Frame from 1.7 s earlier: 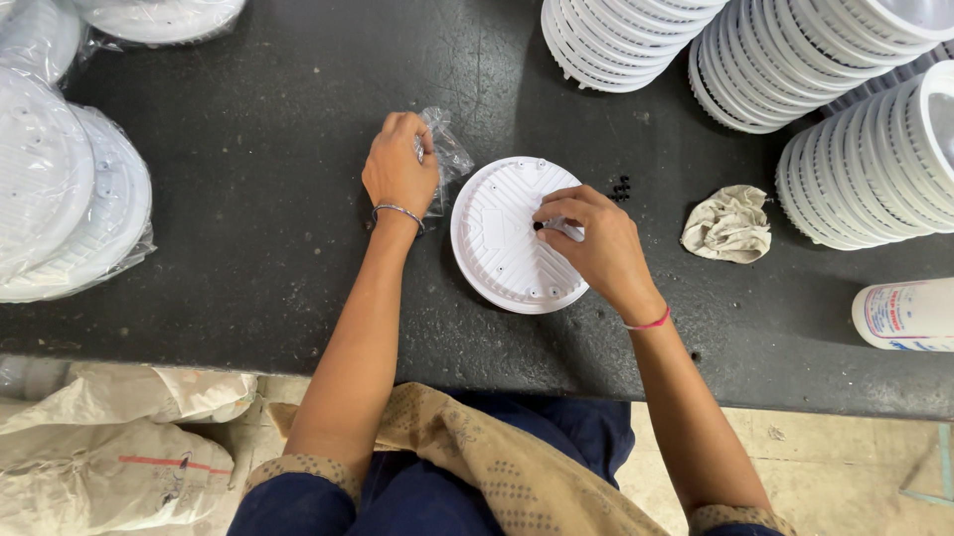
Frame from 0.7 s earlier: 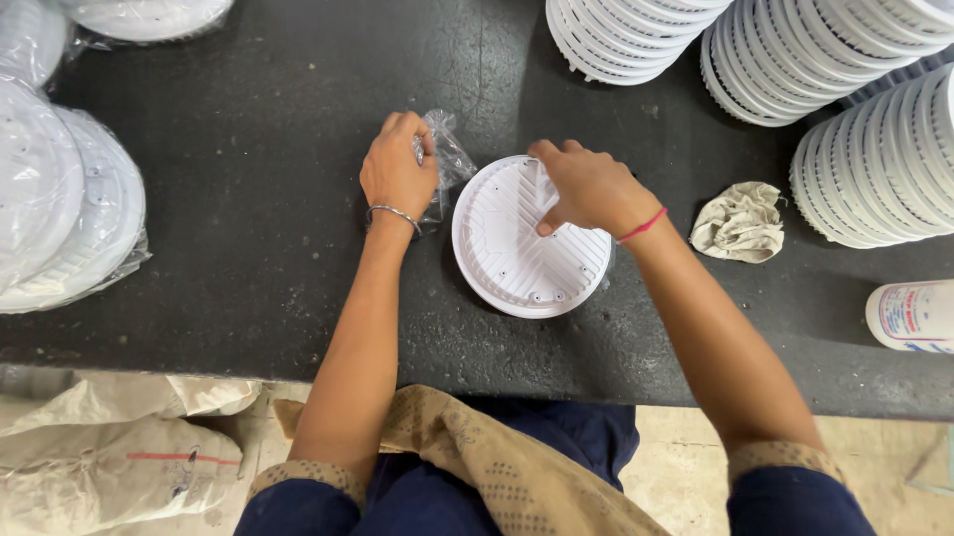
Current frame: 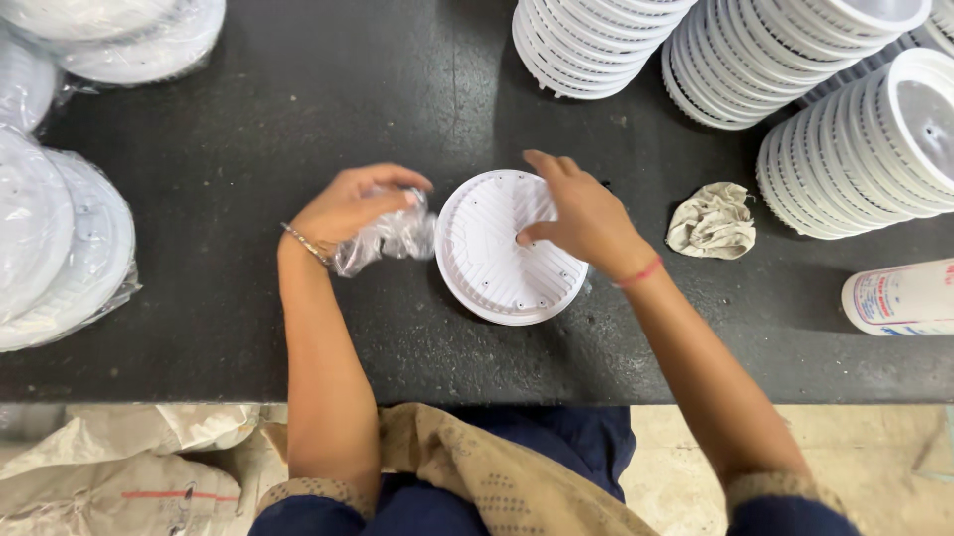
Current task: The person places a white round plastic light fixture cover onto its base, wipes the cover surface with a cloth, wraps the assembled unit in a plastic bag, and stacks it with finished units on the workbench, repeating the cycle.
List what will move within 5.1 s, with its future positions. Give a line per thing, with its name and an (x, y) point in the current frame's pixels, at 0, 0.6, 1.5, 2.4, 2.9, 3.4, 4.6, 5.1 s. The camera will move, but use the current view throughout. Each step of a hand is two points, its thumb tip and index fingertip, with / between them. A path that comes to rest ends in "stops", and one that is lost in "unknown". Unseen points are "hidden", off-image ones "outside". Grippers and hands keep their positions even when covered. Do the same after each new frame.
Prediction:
white round light fixture housing: (513, 247) (554, 286) outside outside stops
white round light fixture housing: hidden (504, 249) (504, 249) (516, 251) (539, 198) (494, 239) (483, 265) (481, 265)
crumpled clear plastic bag: (388, 237) (395, 232) (384, 179) (391, 185) (425, 230) (402, 236) stops
left hand: (411, 201)/(423, 186) (422, 194)/(438, 191) (368, 135)/(365, 138) (373, 147)/(362, 163) (447, 172)/(463, 169) (448, 187)/(459, 188) stops
right hand: (531, 237)/(535, 156) (640, 296)/(622, 291) (937, 174)/(942, 159) (512, 323)/(502, 293) (630, 192)/(599, 180) (628, 199)/(629, 187) (615, 198)/(618, 187) (612, 203)/(615, 188)

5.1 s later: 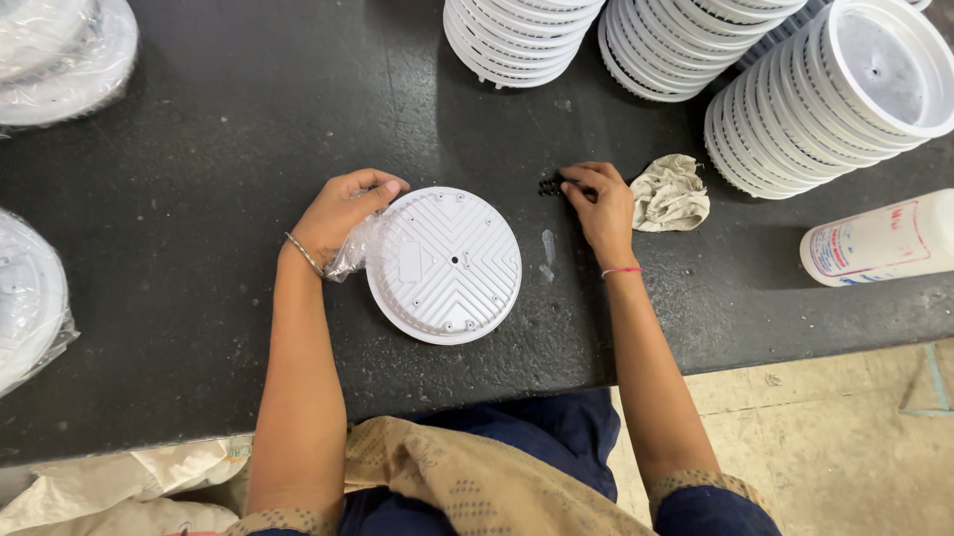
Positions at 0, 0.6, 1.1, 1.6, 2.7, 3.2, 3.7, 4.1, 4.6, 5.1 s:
white round light fixture housing: (443, 265) (456, 260) (459, 260) (460, 259) (461, 260) (461, 261) (459, 264) (459, 254) (472, 203) (466, 204)
crumpled clear plastic bag: (355, 249) (368, 245) (367, 245) (368, 245) (367, 246) (368, 246) (380, 246) (365, 254) (365, 235) (362, 240)
small black rubber grommet: (562, 183) (468, 249) (459, 257) (460, 256) (456, 257) (456, 257) (456, 257) (456, 257) (449, 225) hidden
left hand: (397, 187)/(406, 190) (401, 186)/(409, 190) (403, 186)/(411, 189) (404, 184)/(412, 188) (404, 185)/(412, 189) (411, 193)/(414, 193) (416, 197)/(413, 193) (403, 195)/(411, 187) (381, 160)/(389, 153) (386, 180)/(396, 167)
right hand: (565, 187)/(567, 171) (483, 259)/(476, 238) (468, 267)/(460, 249) (469, 264)/(463, 246) (482, 240)/(482, 189) (470, 264)/(446, 172) (463, 266)/(436, 174) (506, 205)/(510, 171) (530, 247)/(522, 228) (504, 268)/(483, 259)

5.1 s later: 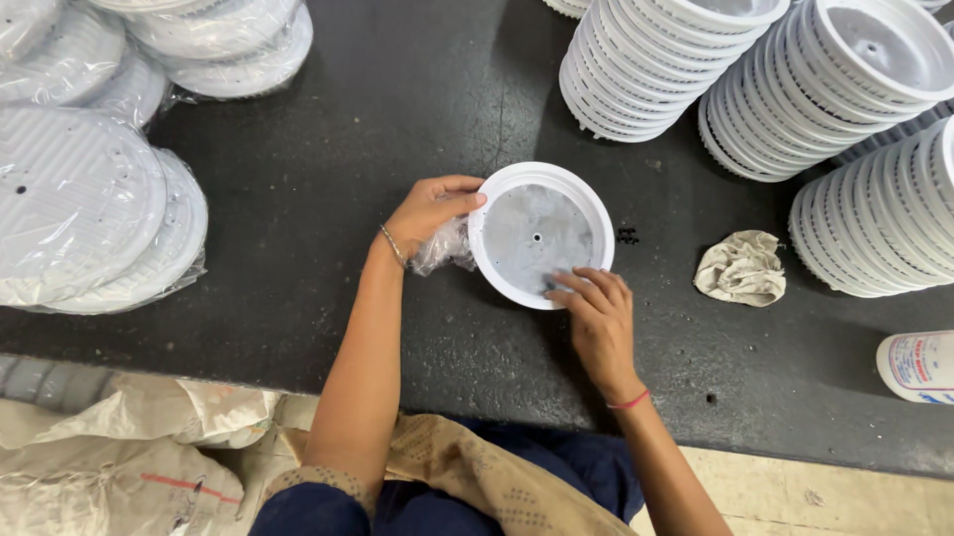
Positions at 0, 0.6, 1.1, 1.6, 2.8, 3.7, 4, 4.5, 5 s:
white round light fixture housing: (540, 235) (540, 233) (542, 236) (538, 238) (544, 227) (545, 226) (542, 225) (542, 224) (543, 216)
left hand: (481, 198)/(489, 188) (476, 190)/(494, 181) (474, 191)/(490, 182) (473, 191)/(488, 186) (472, 189)/(486, 177) (478, 201)/(485, 179) (474, 196)/(482, 177) (473, 197)/(482, 175) (463, 195)/(483, 169)
right hand: (571, 301)/(555, 288) (609, 270)/(608, 247) (620, 274)/(615, 247) (621, 277)/(617, 247) (635, 278)/(623, 245) (678, 295)/(627, 247) (674, 293)/(623, 245) (670, 291)/(624, 246) (667, 279)/(630, 238)

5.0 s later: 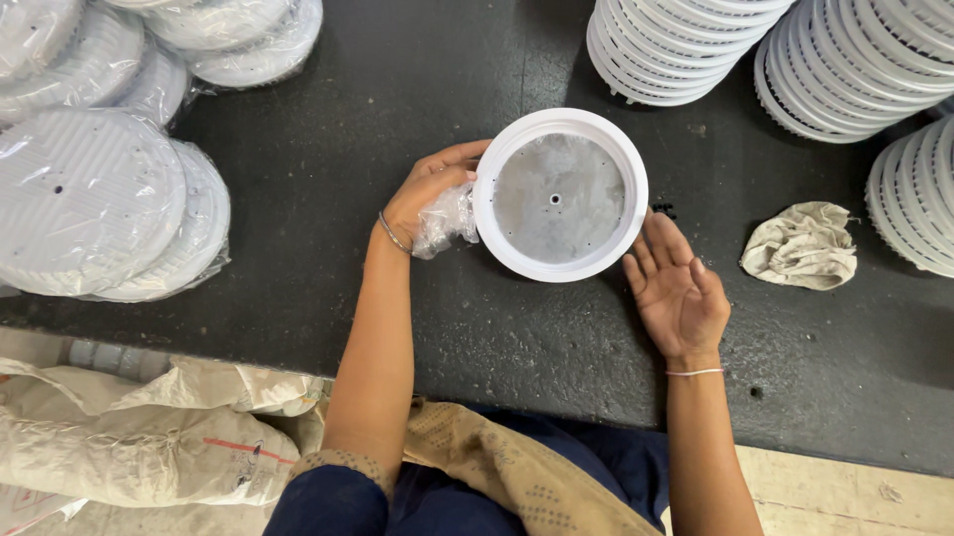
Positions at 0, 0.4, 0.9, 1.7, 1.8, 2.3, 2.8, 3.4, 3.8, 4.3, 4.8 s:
white round light fixture housing: (559, 195) (560, 200) (527, 266) (528, 182) (528, 182) (532, 182) (532, 183) (533, 182) (544, 190) (554, 199) (552, 198)
crumpled clear plastic bag: (446, 222) (444, 222) (424, 265) (446, 236) (447, 236) (455, 237) (458, 237) (458, 234) (452, 233) (465, 234) (464, 240)
crumpled off-white cloth: (801, 247) (801, 247) (801, 247) outside outside outside outside outside hidden hidden hidden
left hand: (472, 176)/(495, 146) (476, 167)/(495, 156) (490, 203)/(498, 229) (473, 155)/(492, 174) (473, 153)/(492, 174) (480, 155)/(494, 178) (483, 154)/(500, 176) (481, 163)/(492, 172) (491, 174)/(494, 174) (507, 166)/(515, 182) (508, 191)/(512, 176)
right hand: (698, 261)/(658, 215) (694, 256)/(656, 214) (651, 254)/(625, 220) outside outside outside outside outside outside outside unknown

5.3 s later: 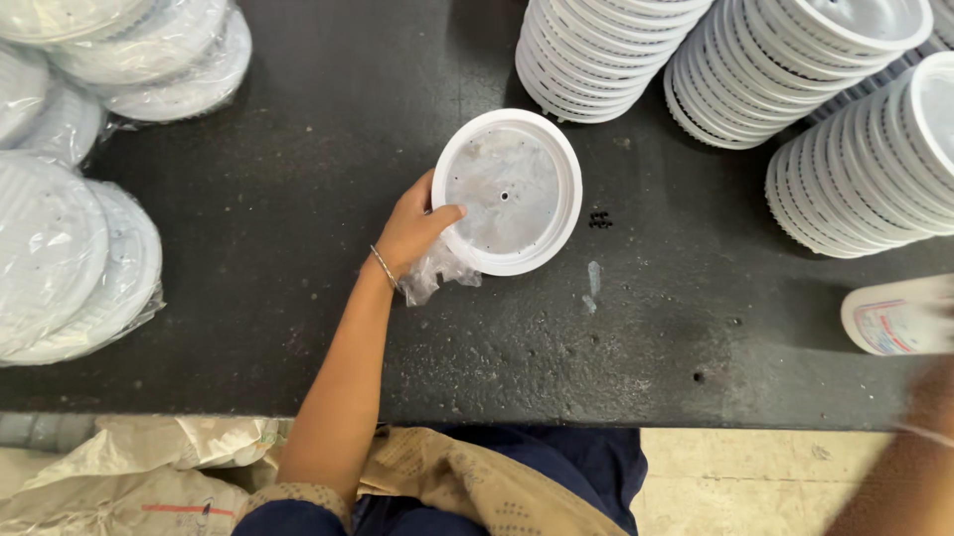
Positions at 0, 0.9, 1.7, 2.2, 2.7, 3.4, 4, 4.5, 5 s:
white round light fixture housing: (507, 192) (482, 177) (484, 174) (491, 176) (483, 173) (482, 173) (474, 171) (489, 171) (489, 173)
crumpled clear plastic bag: (437, 271) (436, 274) (444, 282) (460, 288) (455, 285) (452, 284) (445, 278) (458, 284) (458, 284)
crumpled off-white cloth: hidden (578, 278) (524, 210) (510, 228) (514, 220) (519, 213) (517, 204) stops
left hand: (461, 210)/(460, 175) (442, 200)/(435, 175) (448, 201)/(434, 176) (456, 202)/(442, 184) (444, 200)/(431, 180) (442, 199)/(430, 182) (436, 197)/(426, 176) (454, 199)/(442, 180) (454, 201)/(444, 183)

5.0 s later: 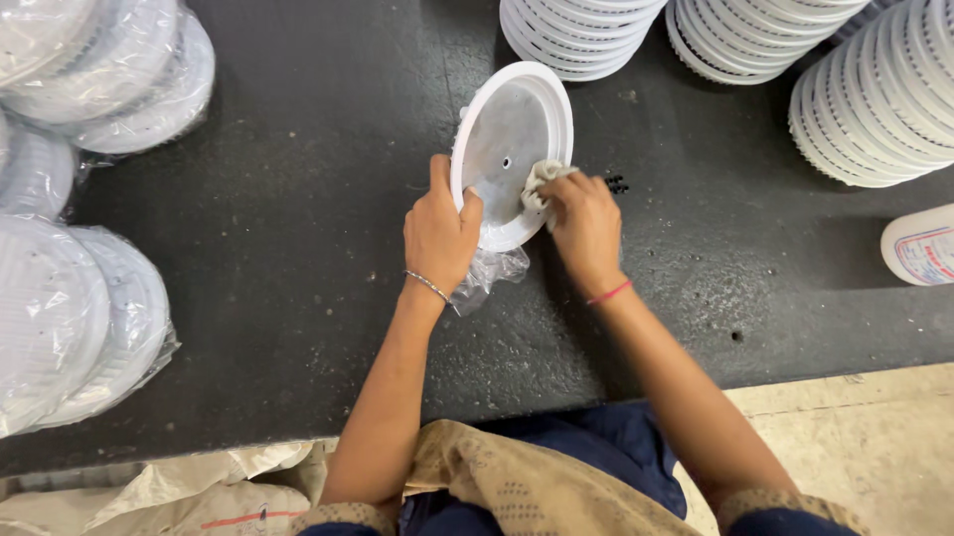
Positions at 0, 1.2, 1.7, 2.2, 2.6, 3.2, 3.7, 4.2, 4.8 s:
white round light fixture housing: (511, 156) (514, 163) (564, 208) outside outside outside outside outside hidden
crumpled clear plastic bag: (487, 275) (459, 266) (438, 274) (435, 239) (432, 232) (450, 231) (434, 262) (385, 281) (169, 462)
crumpled off-white cloth: (546, 185) (732, 186) (775, 202) stops
left hand: (471, 189)/(457, 172) (458, 192)/(452, 159) (467, 190)/(490, 191) (427, 156)/(450, 161) (422, 159)/(436, 165) (434, 159)/(442, 167) (451, 308)/(438, 266) (360, 329)/(370, 296) (150, 507)/(132, 495)
right hand: (552, 205)/(542, 192) (716, 206)/(733, 170) (613, 266)/(588, 250) outside outside (738, 180)/(736, 147) (533, 220)/(517, 219) (534, 234)/(520, 229) (547, 208)/(537, 216)

